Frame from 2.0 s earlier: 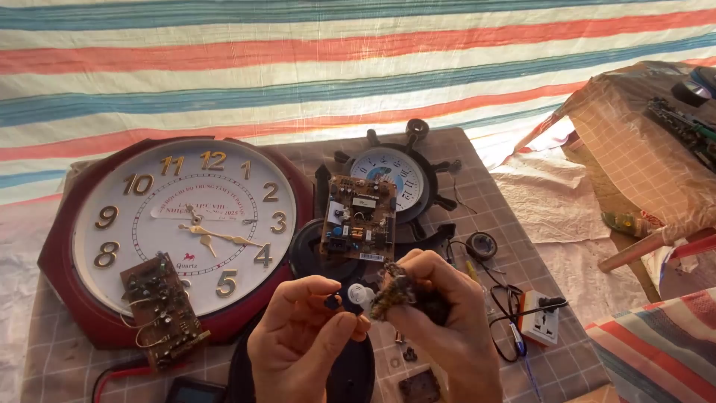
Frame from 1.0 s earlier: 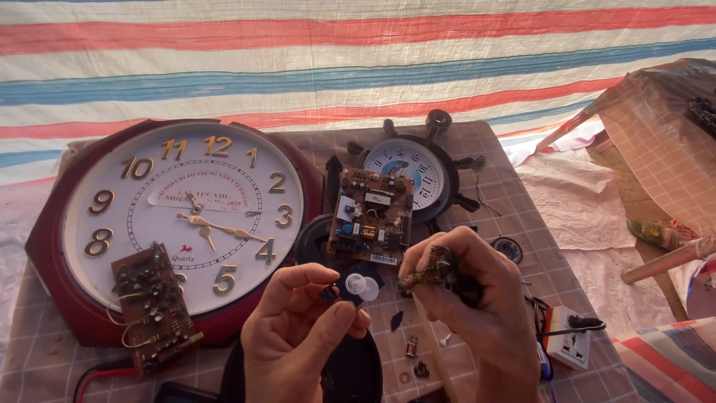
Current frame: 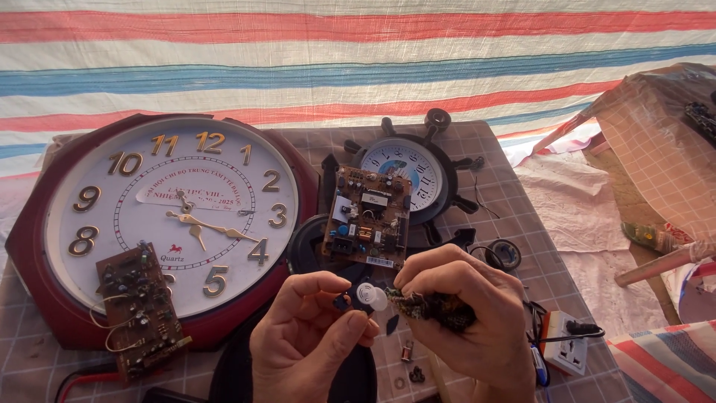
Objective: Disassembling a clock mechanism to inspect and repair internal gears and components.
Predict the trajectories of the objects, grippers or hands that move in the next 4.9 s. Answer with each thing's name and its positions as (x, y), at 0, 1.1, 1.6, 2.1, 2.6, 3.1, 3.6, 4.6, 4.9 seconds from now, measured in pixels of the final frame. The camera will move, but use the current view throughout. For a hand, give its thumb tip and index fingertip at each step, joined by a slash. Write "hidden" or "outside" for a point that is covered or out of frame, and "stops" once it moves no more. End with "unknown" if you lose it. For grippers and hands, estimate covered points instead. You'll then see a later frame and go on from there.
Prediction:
dark patterned cleaning rag: (436, 308) (432, 295) (406, 301) (427, 286) (404, 298) (411, 310) (420, 284) (406, 285) (407, 265)
black clock movement plate with white gears: (359, 299) (378, 312) (358, 308) (354, 300) (356, 302) (357, 301) (360, 301) (352, 294) (361, 292)
left hand: (363, 314)/(348, 286) (380, 326)/(370, 301) (364, 312)/(358, 299) (356, 304)/(351, 293) (358, 307)/(353, 295) (359, 303)/(354, 294) (361, 307)/(356, 295) (352, 294)/(345, 284) (363, 301)/(350, 290)
right hand: (399, 302)/(409, 295) (392, 302)/(399, 290) (370, 307)/(378, 294) (389, 293)/(402, 285) (376, 294)/(388, 295) (374, 313)/(391, 302) (379, 290)/(402, 281) (368, 305)/(382, 280) (378, 282)/(377, 273)

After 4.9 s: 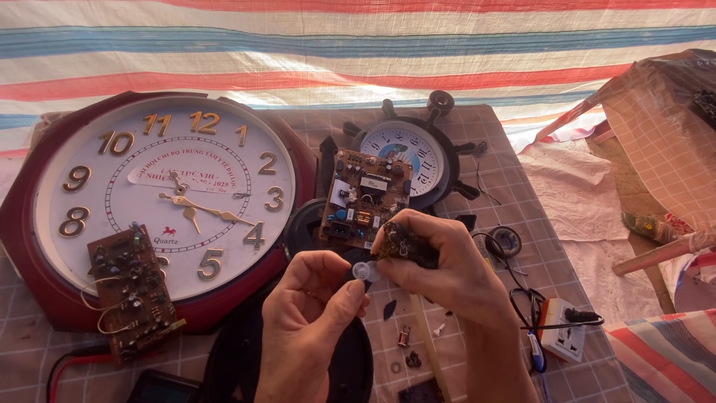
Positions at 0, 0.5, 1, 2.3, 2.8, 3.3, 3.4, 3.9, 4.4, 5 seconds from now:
dark patterned cleaning rag: (407, 246) (396, 259) (399, 246) (391, 254) (396, 252) (393, 255) (402, 255) (452, 263) (508, 274) (497, 286)
black clock movement plate with white gears: (360, 273) (362, 287) (345, 271) (349, 255) (351, 256) (352, 255) (353, 256) (372, 275) (349, 328) (351, 348)
small white gear with shaft: hidden hidden hidden hidden hidden hidden hidden (411, 269) (457, 278) (449, 291)
left hand: (361, 283)/(349, 272) (361, 286)/(356, 277) (341, 266)/(341, 247) (347, 258)/(346, 248) (345, 257)/(345, 245) (349, 257)/(346, 246) (349, 258)/(346, 247) (354, 263)/(355, 254) (333, 308)/(339, 302) (343, 313)/(340, 305)
right hand: (378, 263)/(376, 254) (367, 284)/(376, 262) (390, 252)/(391, 243) (351, 264)/(362, 252) (353, 275)/(364, 251) (365, 268)/(370, 254) (375, 267)/(375, 255) (408, 272)/(417, 264) (461, 287)/(465, 270) (454, 299)/(460, 288)

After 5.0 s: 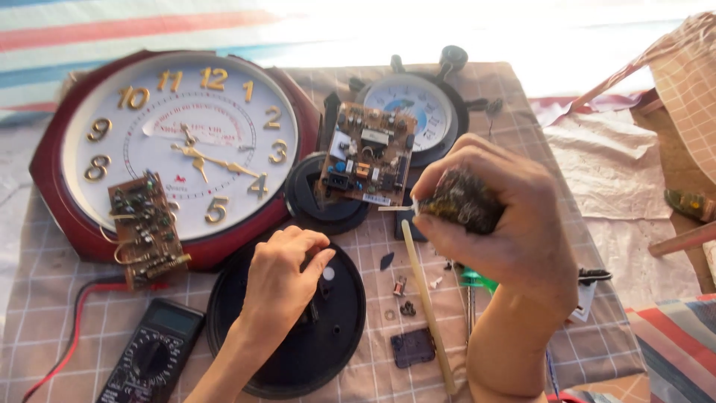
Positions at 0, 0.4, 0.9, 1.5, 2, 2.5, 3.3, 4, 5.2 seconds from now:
dark patterned cleaning rag: (462, 203) (452, 228) (464, 178) (441, 186) (454, 157) (430, 186) (441, 173) (445, 155) (426, 168)
small white gear with shaft: (413, 208) (404, 224) (384, 201) (385, 201) (387, 206) (384, 199) (379, 189) stops
left hand: (332, 254)/(329, 246) (407, 236)/(405, 235) (378, 203)/(386, 206) (386, 208)/(386, 203) (387, 212)/(384, 209) (386, 210)/(385, 205) (380, 198)/(375, 201) (384, 202)/(378, 208) (382, 199)/(380, 200)
right hand: (419, 218)/(424, 204) (399, 230)/(408, 218) (453, 193)/(456, 150) (407, 200)/(425, 156) (421, 164)/(441, 131) (397, 195)/(412, 160) (408, 184)/(418, 142) (414, 160)/(421, 128) (396, 175)/(401, 145)

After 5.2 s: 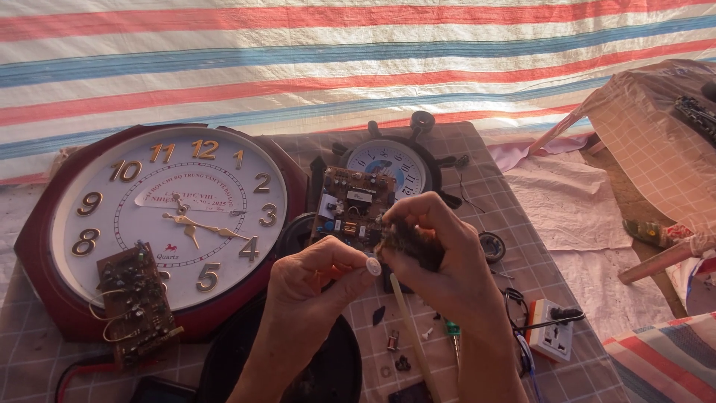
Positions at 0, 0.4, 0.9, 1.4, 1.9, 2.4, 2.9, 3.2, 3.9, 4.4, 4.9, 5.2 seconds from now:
dark patterned cleaning rag: (412, 244) (426, 240) (406, 256) (404, 253) (400, 248) (424, 231) (403, 247) (401, 259) (404, 246) (424, 238) (422, 231) (408, 249)
small white gear with shaft: (374, 265) (371, 259) (367, 255) (365, 251) (361, 251) (363, 253) (360, 244) (358, 247) (370, 253) (377, 258) (368, 254) (360, 248)
left hand: (375, 273)/(373, 275) (372, 263)/(368, 272) (371, 263)/(368, 266) (364, 261)/(366, 259) (361, 257)/(363, 247) (362, 256)/(362, 265) (351, 247)/(353, 245) (360, 258)/(366, 258) (370, 259)/(373, 257) (370, 259)/(373, 263) (365, 261)/(365, 260) (355, 259)/(356, 254)
right hand: (385, 250)/(389, 226) (401, 247)/(402, 219) (364, 264)/(370, 256) (365, 245)/(368, 249) (365, 244)/(371, 251) (389, 230)/(402, 213) (361, 245)/(370, 245) (363, 247)/(366, 250) (365, 251)/(378, 245) (386, 230)/(391, 233) (384, 221)/(400, 222) (378, 245)/(368, 225)

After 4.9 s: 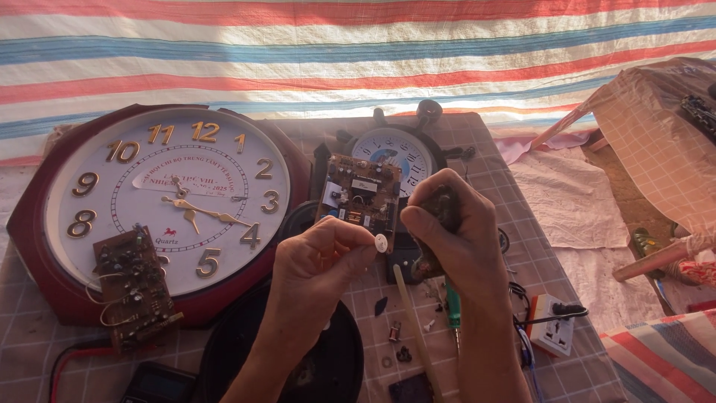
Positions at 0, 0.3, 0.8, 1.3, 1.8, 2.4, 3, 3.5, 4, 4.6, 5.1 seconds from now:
dark patterned cleaning rag: (439, 222) (424, 240) (401, 245) (442, 244) (454, 249) (452, 263) (424, 283) (419, 277) (419, 274) (414, 266) (396, 251)
black clock movement plate with white gears: (327, 328) (327, 328) (327, 328) (327, 316) (327, 306) (343, 244) (344, 248) (341, 246) (346, 243) (358, 246) (348, 244)
small white gear with shaft: (380, 243) (372, 236) (363, 241) (402, 231) (408, 238) (406, 257) (373, 289) (367, 284) (369, 282) (368, 264) hidden
left hand: (377, 250)/(378, 248) (367, 248)/(368, 243) (338, 267)/(329, 246) (318, 312)/(318, 315) (332, 304)/(323, 309) (339, 248)/(345, 234) (338, 255)/(342, 244) (334, 253)/(340, 242) (335, 251)/(339, 242) (350, 257)/(351, 249) (361, 257)/(356, 239)
right hand: (399, 209)/(415, 211) (395, 234)/(383, 213) (358, 241)/(372, 236) (400, 233)/(416, 226) (406, 240)/(424, 231) (409, 260)/(413, 250) (379, 286)/(384, 287) (371, 281)/(380, 281) (373, 276)/(381, 281) (364, 266)/(381, 262) (355, 247)/(364, 250)

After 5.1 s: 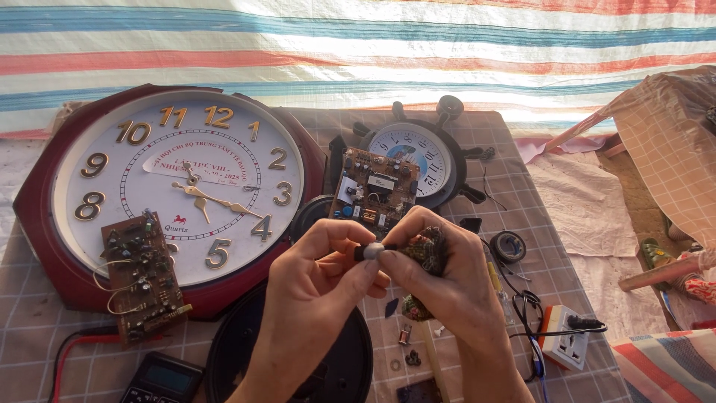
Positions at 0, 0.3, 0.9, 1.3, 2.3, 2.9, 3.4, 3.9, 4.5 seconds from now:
dark patterned cleaning rag: (423, 262) (464, 263) (483, 265) (468, 313) (478, 338) stops
black clock movement plate with white gears: (371, 252) (371, 253) (337, 287) (300, 333) (262, 348) (277, 349) (270, 353) (273, 361) outside
black square plastic cover: (418, 392) (418, 392) (418, 392) (418, 392) (418, 392) (418, 392) (416, 393) (397, 391) (394, 392)
left hand: (382, 265)/(377, 245) (375, 255)/(379, 244) (339, 293)/(341, 276) (294, 333)/(296, 324) (254, 355)/(256, 339) (273, 355)/(276, 339) (266, 360)/(268, 343) (268, 367)/(271, 350) outside
right hand: (377, 254)/(386, 258) (419, 246)/(413, 218) (448, 255)/(445, 243) (449, 311)/(458, 292) outside unknown

